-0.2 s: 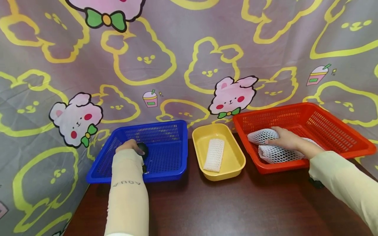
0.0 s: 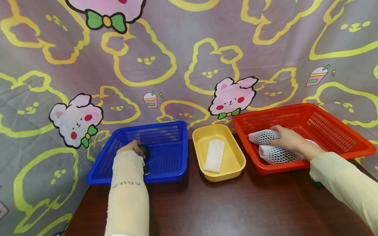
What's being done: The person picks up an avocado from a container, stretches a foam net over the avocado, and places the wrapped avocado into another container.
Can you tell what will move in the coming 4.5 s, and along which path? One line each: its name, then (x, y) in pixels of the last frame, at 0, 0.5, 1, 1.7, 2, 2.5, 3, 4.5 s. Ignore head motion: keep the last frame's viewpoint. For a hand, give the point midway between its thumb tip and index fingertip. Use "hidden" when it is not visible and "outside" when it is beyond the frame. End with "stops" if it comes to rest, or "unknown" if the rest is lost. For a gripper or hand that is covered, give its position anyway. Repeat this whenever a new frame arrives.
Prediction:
dark green avocado: (142, 151) (143, 152) (139, 148) (137, 146) (135, 145) (135, 146) (145, 148) (188, 172)
left hand: (141, 153) (141, 154) (138, 149) (139, 144) (137, 143) (139, 144) (151, 147) (194, 168)
right hand: (270, 136) (270, 137) (272, 137) (275, 136) (274, 136) (270, 138) (260, 144) (238, 148)

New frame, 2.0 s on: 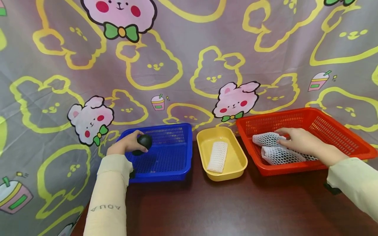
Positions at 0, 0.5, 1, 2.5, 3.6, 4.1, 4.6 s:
dark green avocado: (143, 143) (143, 143) (153, 145) (191, 166) (213, 193) (219, 199) (221, 201)
left hand: (145, 143) (147, 144) (157, 146) (197, 166) (219, 194) (224, 201) (226, 204)
right hand: (276, 138) (271, 140) (261, 145) (240, 148) (222, 157) (221, 161) (220, 162)

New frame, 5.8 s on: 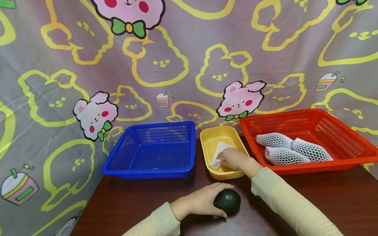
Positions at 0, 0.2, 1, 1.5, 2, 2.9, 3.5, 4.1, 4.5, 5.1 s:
dark green avocado: (227, 201) (226, 202) (226, 198) (225, 196) (222, 191) stops
white foam net sleeve: (220, 155) (219, 155) (222, 156) (225, 156) (227, 156) (228, 154) (231, 153) (224, 162) (218, 175) (213, 185)
left hand: (230, 203) (230, 203) (230, 199) (227, 194) (223, 190) (211, 174) (208, 168) (214, 165) (215, 170) (215, 180)
right hand: (218, 162) (218, 161) (224, 157) (227, 157) (230, 156) (231, 154) (235, 153) (232, 160) (224, 170) (223, 173)

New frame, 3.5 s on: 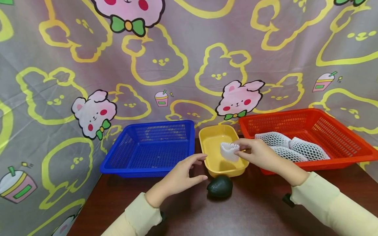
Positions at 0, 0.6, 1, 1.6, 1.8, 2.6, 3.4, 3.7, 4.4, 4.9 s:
white foam net sleeve: (230, 151) (223, 161) (216, 174) (211, 183) (212, 185) (227, 202) (226, 202) (225, 206) (226, 200) (228, 191)
left hand: (207, 166) (212, 163) (214, 168) (214, 178) (216, 178) (215, 176) (215, 181) (219, 185) (216, 188) (217, 182)
right hand: (233, 151) (231, 158) (223, 169) (222, 172) (222, 173) (223, 177) (228, 180) (224, 186) (230, 185) (229, 172)

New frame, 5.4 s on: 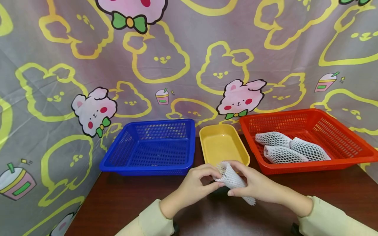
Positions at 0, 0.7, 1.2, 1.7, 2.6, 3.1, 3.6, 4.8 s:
dark green avocado: (219, 187) (219, 187) (220, 186) (221, 187) (223, 192) (224, 193) stops
white foam net sleeve: (235, 183) (239, 185) (249, 189) (254, 191) (247, 191) (243, 193) (239, 194) (238, 194)
left hand: (222, 184) (219, 185) (218, 187) (219, 187) (221, 192) stops
right hand: (226, 177) (232, 185) (243, 191) (248, 194) (239, 192) (233, 194) (230, 198) (229, 194)

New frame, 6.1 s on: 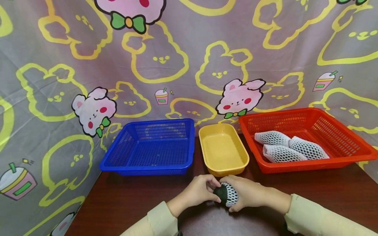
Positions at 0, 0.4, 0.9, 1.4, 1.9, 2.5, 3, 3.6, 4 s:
dark green avocado: (227, 195) (228, 194) (232, 193) (232, 193) (231, 193) (238, 192) (235, 193) (230, 192) (230, 194)
left hand: (220, 195) (220, 195) (218, 193) (219, 194) (218, 192) (223, 193) (221, 191) (214, 190) (214, 190)
right hand: (223, 199) (223, 196) (233, 196) (230, 197) (225, 197) (237, 195) (234, 197) (227, 196) (227, 198)

